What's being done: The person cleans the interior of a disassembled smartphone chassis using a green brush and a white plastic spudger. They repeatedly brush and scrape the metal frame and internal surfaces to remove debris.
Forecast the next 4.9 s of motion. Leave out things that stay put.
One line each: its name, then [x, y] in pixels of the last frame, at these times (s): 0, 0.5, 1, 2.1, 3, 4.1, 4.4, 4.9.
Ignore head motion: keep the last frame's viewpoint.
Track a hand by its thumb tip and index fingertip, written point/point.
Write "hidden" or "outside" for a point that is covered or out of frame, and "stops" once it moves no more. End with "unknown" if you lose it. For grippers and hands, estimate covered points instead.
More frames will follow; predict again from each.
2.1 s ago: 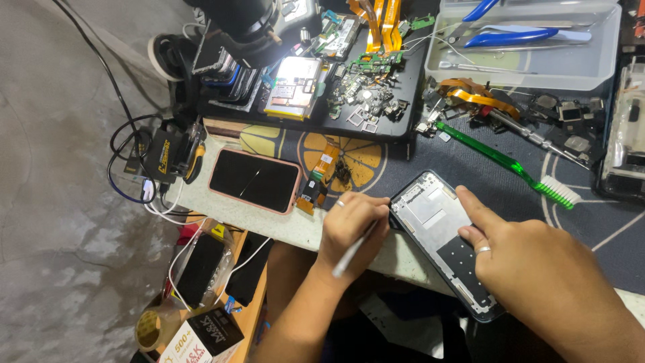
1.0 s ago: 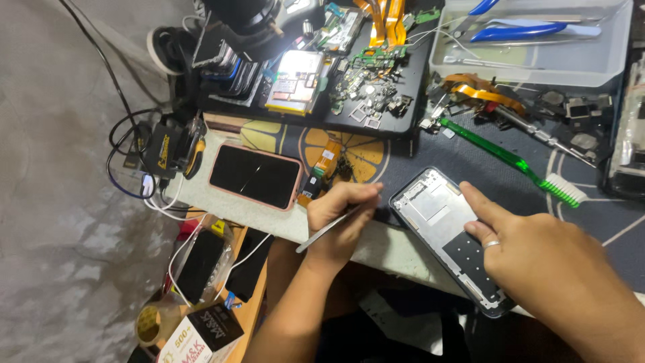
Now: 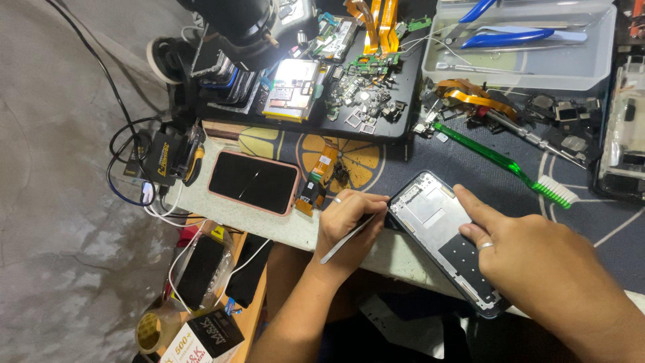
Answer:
thin silver-white scraping tool: [352, 235] [357, 237] [354, 241] [357, 239] [361, 202] [412, 182] [412, 197] [419, 185]
left hand: [383, 211]/[378, 208] [386, 208]/[382, 206] [386, 208]/[382, 206] [390, 210]/[387, 204] [405, 180]/[401, 173] [384, 192]/[382, 190] [386, 204]/[383, 200] [402, 191]/[392, 190]

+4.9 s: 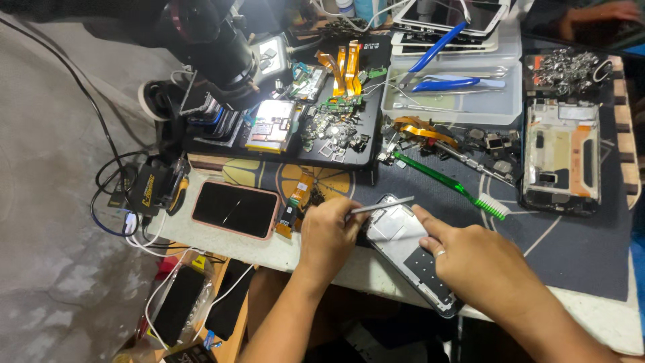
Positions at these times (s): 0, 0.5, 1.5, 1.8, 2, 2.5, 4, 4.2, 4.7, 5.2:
thin silver-white scraping tool: [379, 206] [401, 168] [446, 95] stops
green toothbrush: [450, 183] [450, 183] [344, 240] [357, 228] [349, 206] [344, 216] [351, 277] [333, 272] [324, 253] [336, 246]
left hand: [366, 212]/[358, 212] [442, 86]/[432, 89] [345, 236]/[347, 223] [354, 219]/[352, 220] [351, 214]/[353, 212] [349, 215]/[348, 213] [344, 280]/[342, 266] [332, 270]/[331, 255] [322, 258]/[317, 250] [336, 253]/[333, 247]
right hand: [425, 243]/[415, 211] [429, 245]/[426, 230] [426, 244]/[416, 211] [426, 243]/[416, 211] [427, 240]/[419, 207] [425, 247]/[418, 213] [421, 247]/[415, 214] [425, 249]/[418, 215] [427, 246]/[418, 211] [423, 247]/[409, 211]

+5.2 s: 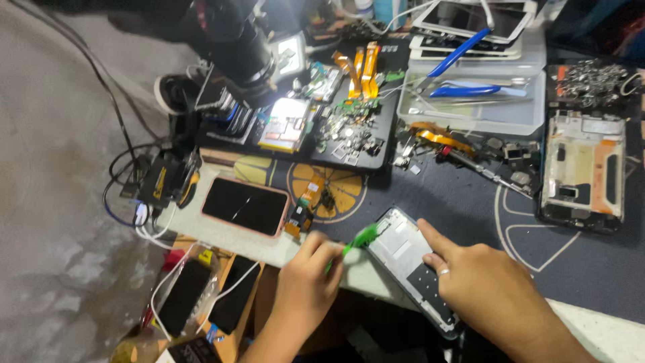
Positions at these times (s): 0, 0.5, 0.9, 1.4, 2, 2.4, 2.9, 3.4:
green toothbrush: [344, 251] [348, 243] [306, 256] [363, 208] [377, 194] [377, 192] [379, 193] [329, 224]
left hand: [343, 259]/[341, 252] [356, 250]/[354, 239] [309, 269]/[306, 259] [374, 224]/[369, 220] [386, 213]/[379, 210] [385, 213]/[379, 209] [386, 215]/[379, 211] [341, 236]/[335, 239]

